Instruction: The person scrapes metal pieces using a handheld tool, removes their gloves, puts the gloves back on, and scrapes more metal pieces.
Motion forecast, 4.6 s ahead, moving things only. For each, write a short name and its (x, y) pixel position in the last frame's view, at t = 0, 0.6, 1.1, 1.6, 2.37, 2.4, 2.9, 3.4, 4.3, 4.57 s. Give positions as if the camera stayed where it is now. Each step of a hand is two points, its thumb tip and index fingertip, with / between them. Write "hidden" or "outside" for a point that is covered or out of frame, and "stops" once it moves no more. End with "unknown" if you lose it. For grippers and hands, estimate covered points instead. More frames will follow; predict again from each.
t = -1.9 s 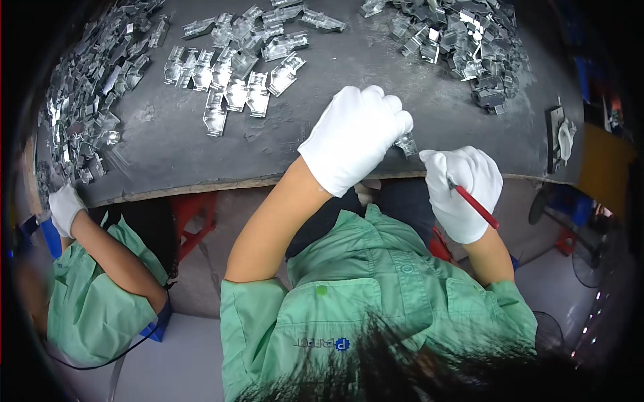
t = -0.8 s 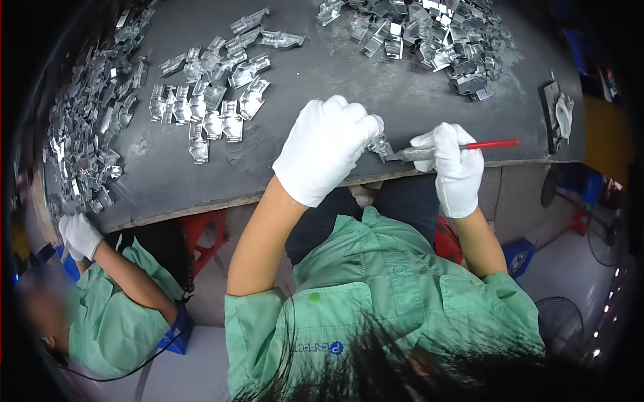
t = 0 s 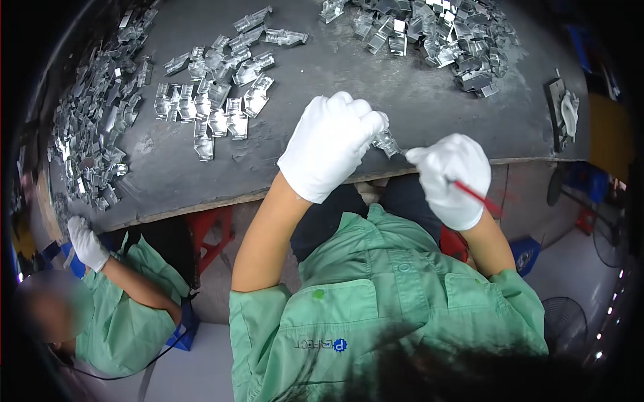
red-handled scraper: (453, 182) (487, 134) (490, 135) (485, 165) (447, 201) (444, 202) (469, 174) (475, 155) (468, 157) (397, 223)
shiny metal piece: (385, 142) (336, 114) (287, 91) stops
shiny metal piece: hidden hidden (369, 128) (391, 150) (399, 150) (399, 151) (398, 150) (397, 150) stops
left hand: (364, 134)/(384, 123) (359, 60)/(342, 31) (374, 136)/(353, 136) (379, 132)/(401, 119) (379, 139)/(394, 133) (379, 139)/(394, 133) (377, 138)/(391, 132) (379, 136)/(391, 132) (377, 138)/(400, 131) (378, 139)/(398, 133)
right hand: (415, 156)/(418, 159) (488, 111)/(465, 120) (489, 114)/(466, 121) (483, 141)/(458, 151) (412, 165)/(424, 180) (411, 165)/(422, 181) (445, 150)/(436, 160) (474, 128)/(452, 141) (442, 134)/(432, 151) (385, 189)/(402, 194)

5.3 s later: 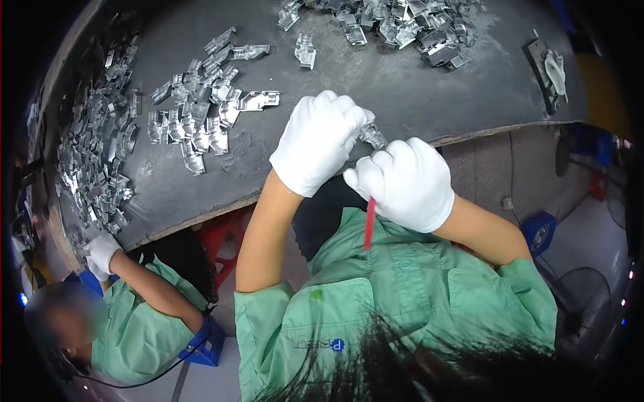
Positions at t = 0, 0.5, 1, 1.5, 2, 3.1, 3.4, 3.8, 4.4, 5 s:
red-handled scraper: (372, 201) (400, 184) (472, 101) (470, 102) (438, 137) (438, 130) (432, 138) (435, 108) (356, 195) (544, 254)
shiny metal piece: (371, 135) (371, 135) (270, 117) (251, 111) (231, 107) (231, 107) (231, 107) (231, 107) (231, 107) hidden
shiny metal piece: (305, 50) (305, 50) (305, 50) (347, 86) (360, 125) (363, 125) (363, 125) (361, 125) (361, 126) (366, 127)
left hand: (357, 131)/(367, 120) (356, 130)/(368, 120) (258, 113)/(255, 95) (332, 86)/(325, 81) (339, 122)/(354, 106) (340, 121)/(353, 107) (340, 119)/(352, 107) (343, 119)/(353, 108) (345, 121)/(355, 108) (354, 122)/(362, 109)
right hand: (370, 169)/(374, 175) (366, 163)/(380, 167) (473, 79)/(454, 80) (466, 79)/(445, 88) (397, 126)/(399, 128) (404, 108)/(398, 123) (392, 123)/(396, 132) (419, 82)/(404, 103) (344, 155)/(365, 162) (449, 190)/(431, 192)

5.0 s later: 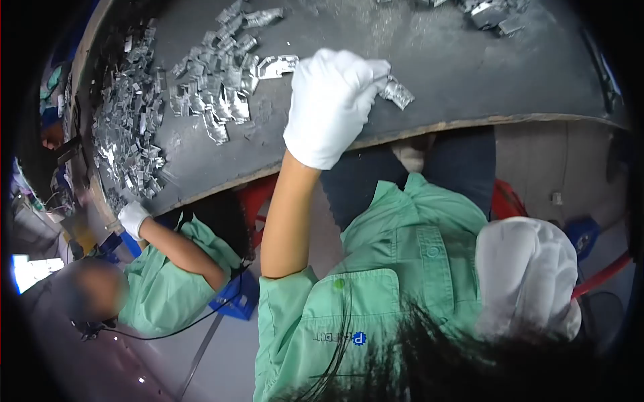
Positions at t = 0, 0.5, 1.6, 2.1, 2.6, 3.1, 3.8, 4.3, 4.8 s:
red-handled scraper: (574, 294) (457, 35) stops
shiny metal piece: (393, 91) (319, 37) stops
white glove: hidden (556, 117) (265, 209) (266, 206) (266, 209) (267, 210) (279, 208) (271, 231) (276, 246)
left hand: (377, 86)/(382, 71) (387, 82)/(331, 29) (194, 184)/(206, 163) (196, 179)/(212, 159) (201, 180)/(231, 175) (197, 183)/(228, 184) (211, 178)/(244, 177) (194, 211)/(219, 225) (207, 228)/(233, 236)
right hand: (473, 178)/(451, 177) (516, 61)/(501, 40) (553, 270)/(533, 258) (566, 256)/(546, 257) (550, 219)/(533, 211) (552, 218)/(531, 200) (511, 162)/(480, 144) (506, 227)/(489, 220) (520, 253)/(510, 247)

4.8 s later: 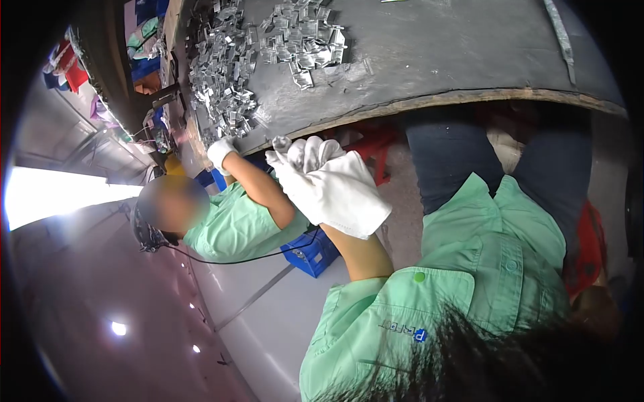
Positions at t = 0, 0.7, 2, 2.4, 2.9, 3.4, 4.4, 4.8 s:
white glove: (340, 193) (341, 185) (341, 194) (347, 127) hidden outside hidden hidden
left hand: (275, 161)/(298, 172) (265, 165)/(283, 173) (262, 162)/(279, 169) (224, 100)/(258, 83) (241, 5)/(198, 14) (423, 2)/outside (573, 228)/(584, 220) outside
right hand: (590, 291)/(584, 276) (569, 356)/(569, 344) (527, 400)/(531, 398) (461, 230)/(452, 220) unknown

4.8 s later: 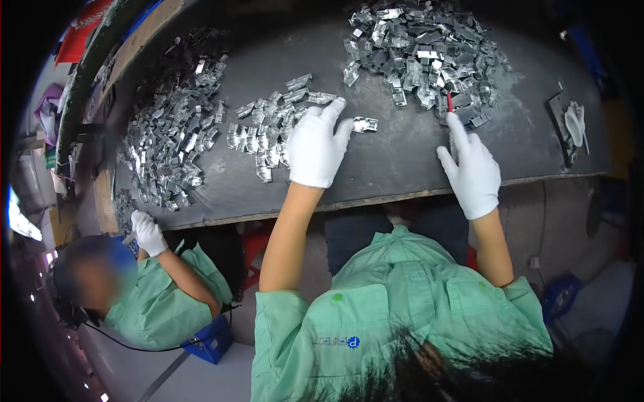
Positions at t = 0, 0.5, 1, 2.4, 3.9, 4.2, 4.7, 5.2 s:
red-handled scraper: (452, 126) (472, 165) (459, 161) (456, 177) (410, 221) (440, 165) (481, 159) (475, 163)
shiny metal piece: (363, 125) (390, 159) (389, 158) (391, 159) (391, 158) (392, 158) hidden hidden
small heap of metal pieces: (272, 129) (272, 129) (272, 129) (272, 129) (272, 129) (272, 129) (266, 128) (233, 144)
left hand: (348, 124)/(343, 106) (380, 153)/(385, 143) (377, 151)/(385, 144) (375, 154)/(387, 143) (374, 155)/(390, 142) (375, 155)/(390, 143) (334, 113)/(326, 82) (330, 76)/(315, 65)
right hand: (451, 148)/(450, 122) (458, 179)/(459, 165) (430, 145)/(442, 115) (399, 156)/(404, 159) (388, 176)/(399, 177) (402, 150)/(403, 152) (477, 137)/(463, 142) (473, 142)/(460, 145)

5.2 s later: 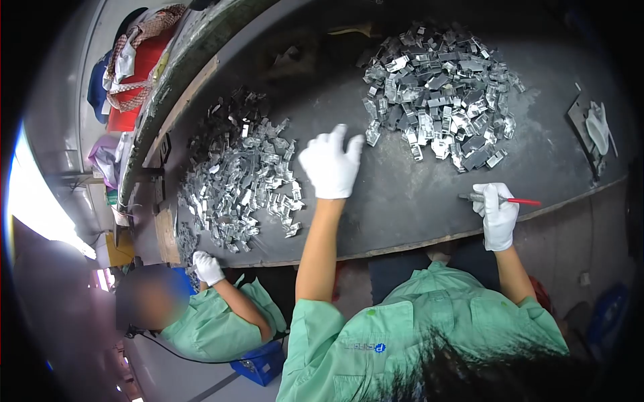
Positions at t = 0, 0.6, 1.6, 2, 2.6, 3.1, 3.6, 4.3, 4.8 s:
red-handled scraper: (499, 199) (468, 217) (442, 241) (461, 203) (450, 219) (439, 215) (453, 199) (513, 186) (464, 238)
shiny metal piece: (373, 134) (421, 215) (422, 215) (422, 216) (422, 216) (421, 217) (422, 216) (317, 188) (317, 188)
shiny metal piece: hidden hidden hidden hidden hidden hidden hidden (465, 168) (427, 203)
left hand: (353, 140)/(340, 131) (409, 212)/(418, 202) (407, 211)/(416, 202) (408, 211)/(418, 201) (409, 208)/(417, 204) (409, 211)/(417, 203) (409, 209)/(418, 202) (458, 189)/(458, 164) (417, 215)/(414, 186)
right hand: (487, 184)/(476, 188) (446, 209)/(443, 212) (423, 224)/(426, 225) (444, 192)/(440, 205) (422, 214)/(427, 217) (418, 207)/(421, 206) (430, 198)/(430, 208) (505, 169)/(497, 148) (450, 229)/(443, 204)

